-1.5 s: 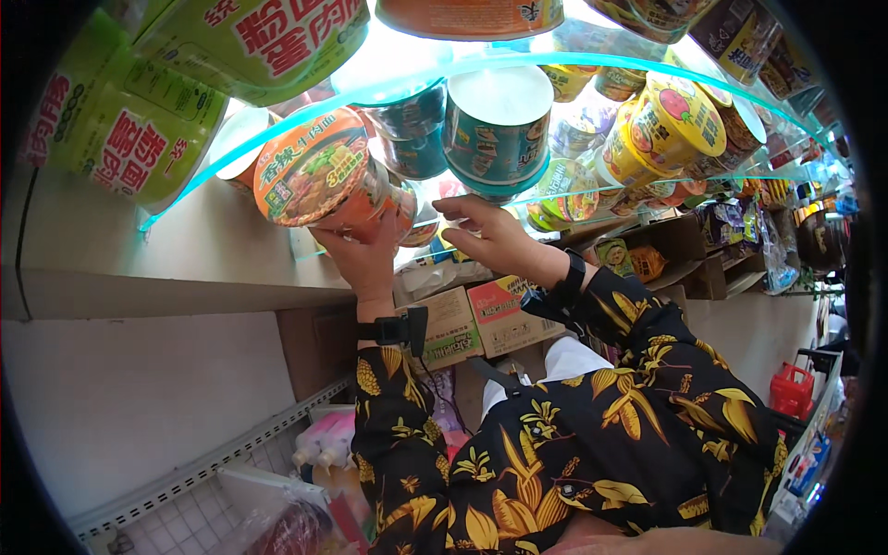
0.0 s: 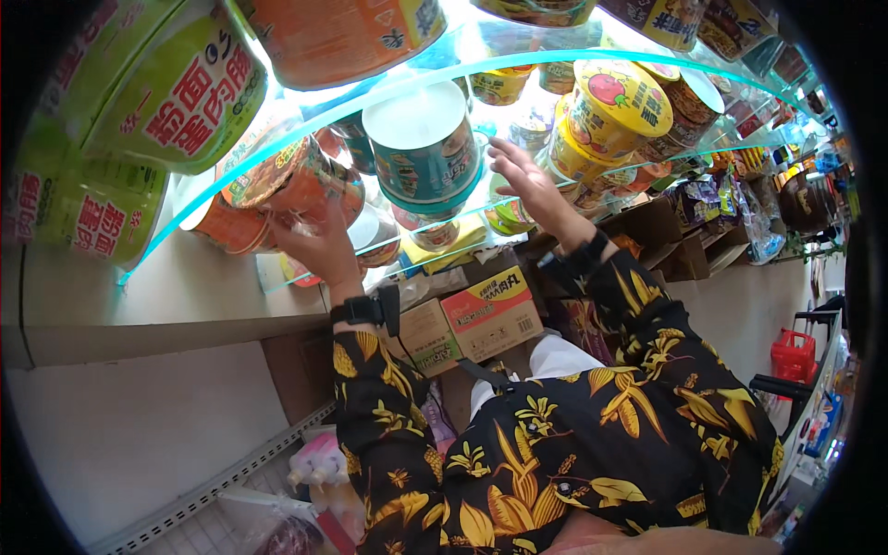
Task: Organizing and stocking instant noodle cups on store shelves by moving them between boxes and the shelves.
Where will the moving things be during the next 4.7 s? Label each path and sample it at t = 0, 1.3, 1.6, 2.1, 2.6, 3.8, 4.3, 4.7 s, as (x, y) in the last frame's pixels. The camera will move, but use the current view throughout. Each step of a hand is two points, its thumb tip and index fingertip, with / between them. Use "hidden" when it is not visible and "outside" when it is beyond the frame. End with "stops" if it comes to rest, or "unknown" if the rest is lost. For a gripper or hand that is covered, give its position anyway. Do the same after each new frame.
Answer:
stack of orange noodle cups: (298, 187) (235, 197) stops
stack of teal noodle cups, white base up: (426, 153) (332, 190) (332, 188) (320, 190) (307, 200) (285, 178) stops
left hand: (336, 197)/(273, 205) (384, 225)/(312, 218) (390, 224)/(319, 215) (384, 224)/(311, 217) (389, 223)/(317, 213) (471, 304)/(468, 286) (550, 331)/(552, 318) (565, 346)/(568, 337)
right hand: (500, 161)/(492, 143) (401, 202)/(400, 156) (405, 201)/(401, 154) (423, 113)/(440, 86) (426, 114)/(444, 86) (648, 342)/(645, 341) (659, 402)/(654, 403) (640, 443)/(634, 445)

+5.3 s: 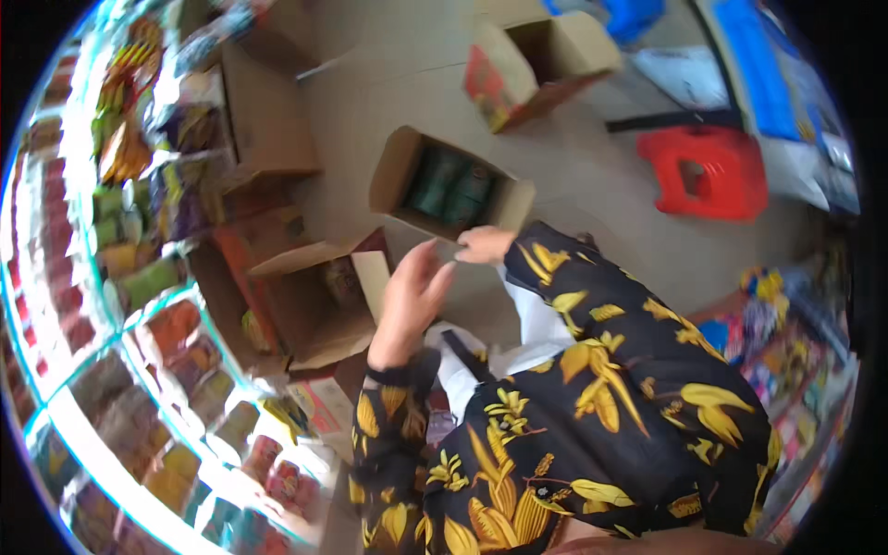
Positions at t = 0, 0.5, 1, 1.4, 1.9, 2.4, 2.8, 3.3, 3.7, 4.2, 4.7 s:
teal noodle cup: hidden hidden hidden hidden hidden hidden hidden hidden hidden (521, 109) (520, 249)
teal noodle cup: hidden hidden hidden hidden hidden hidden hidden hidden hidden (526, 66) (598, 118)
left hand: (455, 267)/(441, 241) (553, 170)/(539, 167) (553, 145)/(544, 152) (531, 155)/(524, 160) (538, 173)/(517, 168) (547, 176)/(522, 170) (549, 177)/(524, 171) (556, 171)/(529, 164) unknown
right hand: (465, 253)/(470, 246) (525, 204)/(522, 206) (558, 210)/(565, 218) (533, 127)/(537, 126) unknown

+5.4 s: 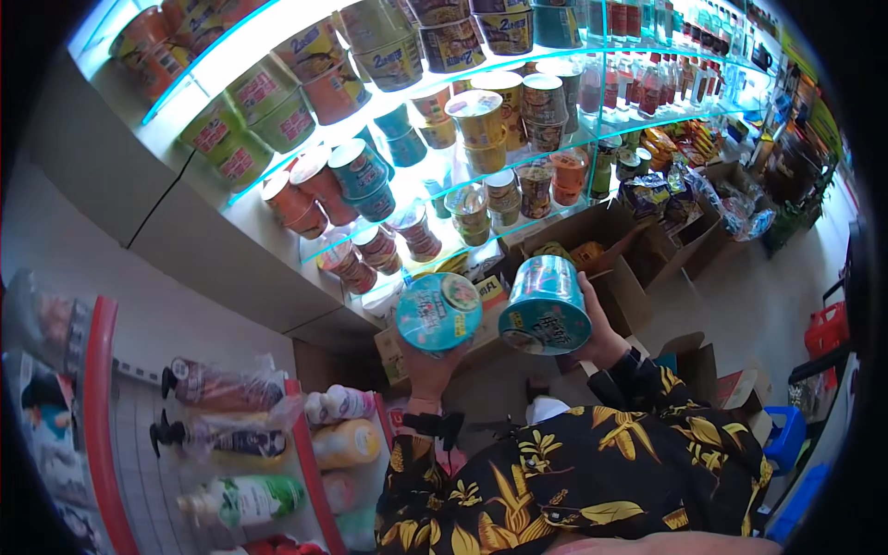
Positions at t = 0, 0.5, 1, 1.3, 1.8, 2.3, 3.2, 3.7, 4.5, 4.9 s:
teal noodle cup: (438, 314) (430, 164) (422, 145) (432, 143) (442, 153) stops
teal noodle cup: (545, 305) (541, 234) (553, 231) (549, 235) (514, 226) (476, 223) (428, 234) (422, 208) (422, 155) (418, 133)
left hand: (473, 338)/(421, 307) (454, 190)/(401, 177) (446, 160)/(404, 157) (459, 163)/(411, 160) (442, 188)/(413, 177) (453, 235)/(455, 215) (403, 233)/(418, 230) (395, 209)/(409, 204) (396, 167)/(415, 171) (392, 136)/(411, 152)
right hand: (582, 273)/(536, 284) (564, 202)/(530, 218) (580, 201)/(548, 217) (577, 207)/(546, 224) (538, 196)/(511, 213) (496, 190)/(472, 206) (466, 169)/(467, 181) (472, 182)/(475, 192) (446, 153)/(443, 160) (442, 132)/(440, 137)

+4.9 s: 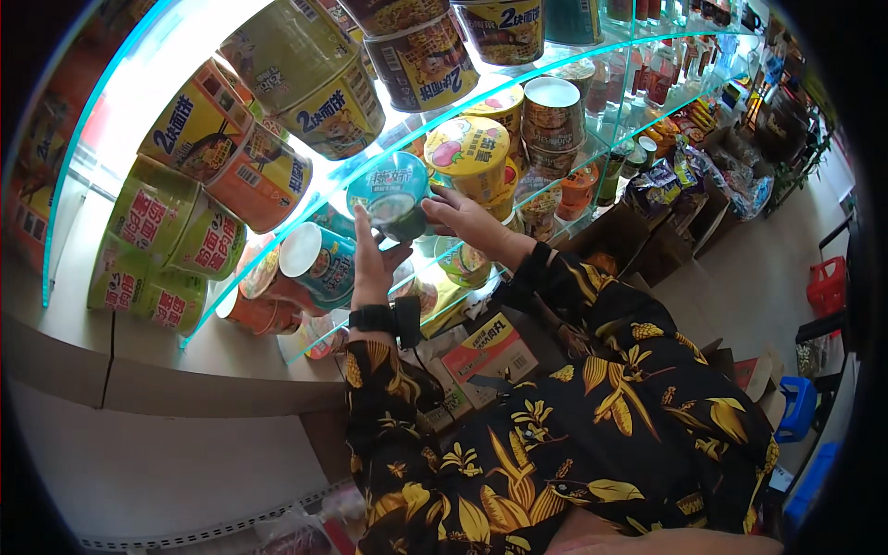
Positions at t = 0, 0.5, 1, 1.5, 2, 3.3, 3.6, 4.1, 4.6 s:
teal noodle cup: (391, 196) (399, 177) (399, 179) (403, 178) (404, 181) (404, 176) (412, 174) stops
left hand: (356, 209)/(385, 213) (364, 188)/(382, 194) (380, 186)/(371, 200) (423, 193)/(354, 178) (391, 189)/(360, 190) (409, 198)/(373, 192) (430, 206)/(389, 200) (430, 221)/(392, 220) (380, 316)/(374, 308)
right hand: (428, 200)/(422, 193) (443, 233)/(442, 218) (453, 235)/(451, 224) (481, 235)/(478, 224) (490, 240)/(486, 233) (506, 252)/(501, 252) (511, 251)/(506, 249) (500, 260)/(496, 260) (527, 286)/(522, 286)

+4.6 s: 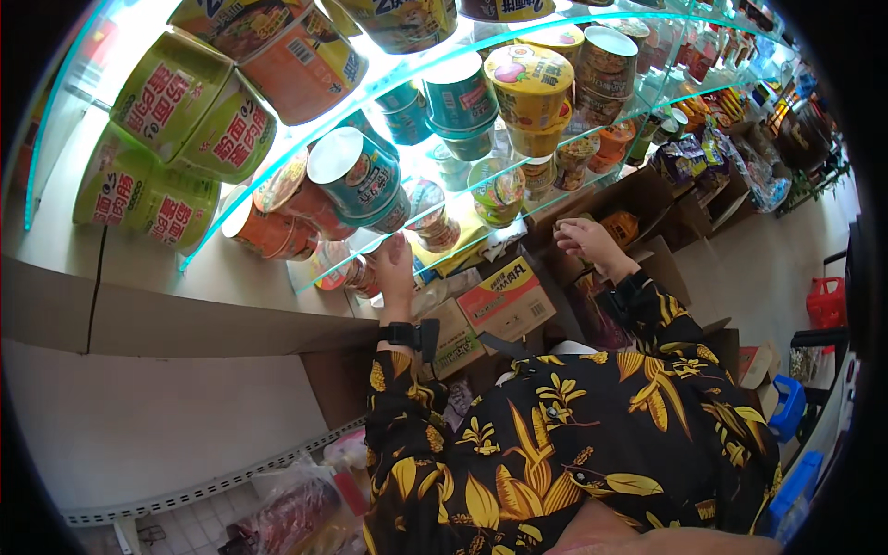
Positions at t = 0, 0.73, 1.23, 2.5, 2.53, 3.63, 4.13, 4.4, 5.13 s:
stack of teal noodle cups, lid up: hidden hidden hidden hidden hidden (676, 368) (722, 303) (748, 279) (610, 369)
left hand: (406, 243)/(398, 235) (549, 323)/(546, 314) (655, 367)/(649, 358) (695, 356)/(687, 350) (693, 357)/(684, 351) (686, 367)/(671, 348) (725, 323)/(712, 305) (746, 312)/(739, 284) (642, 396)/(604, 391)
right hand: (565, 226)/(557, 226) (710, 345)/(704, 345) (747, 374)/(743, 372) (670, 350)/(667, 351) (667, 353)/(665, 354) (690, 370)/(678, 369) (731, 320)/(722, 311) (756, 301)/(751, 285) (648, 363)/(631, 332)

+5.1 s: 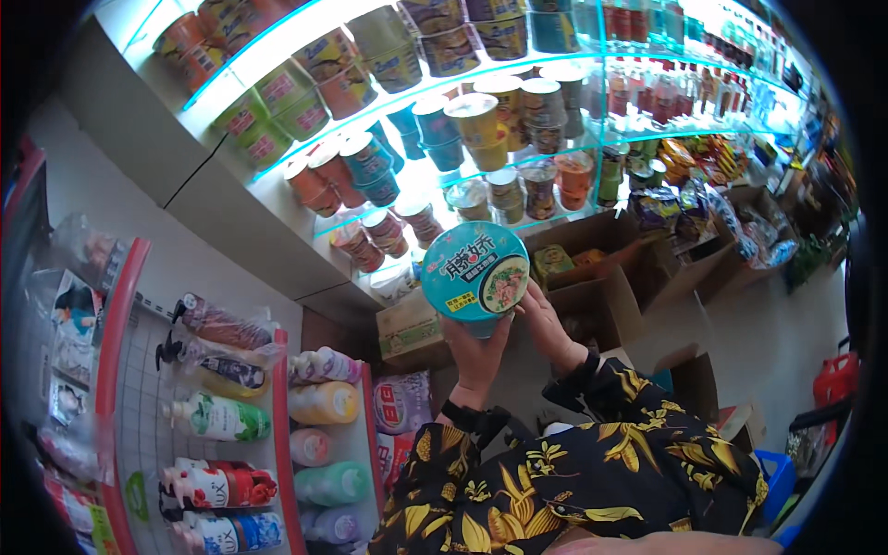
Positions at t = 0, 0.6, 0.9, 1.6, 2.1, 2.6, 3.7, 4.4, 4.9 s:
stack of teal noodle cups, lid up: (476, 280) (440, 192) (416, 166) (407, 151) stops
left hand: (508, 317)/(466, 294) (467, 227)/(424, 211) (439, 197)/(402, 184) (433, 181)/(402, 176) (432, 182)/(401, 177) (404, 206)/(396, 202) (389, 205)/(372, 198) (392, 214)/(377, 213) (379, 244)/(373, 243)
right hand: (520, 292)/(512, 270) (476, 212)/(472, 200) (453, 179)/(452, 175) (439, 170)/(446, 165) (424, 175)/(439, 163) (422, 166)/(441, 153) (429, 179)/(448, 164) (427, 180)/(444, 158) (464, 210)/(468, 206)

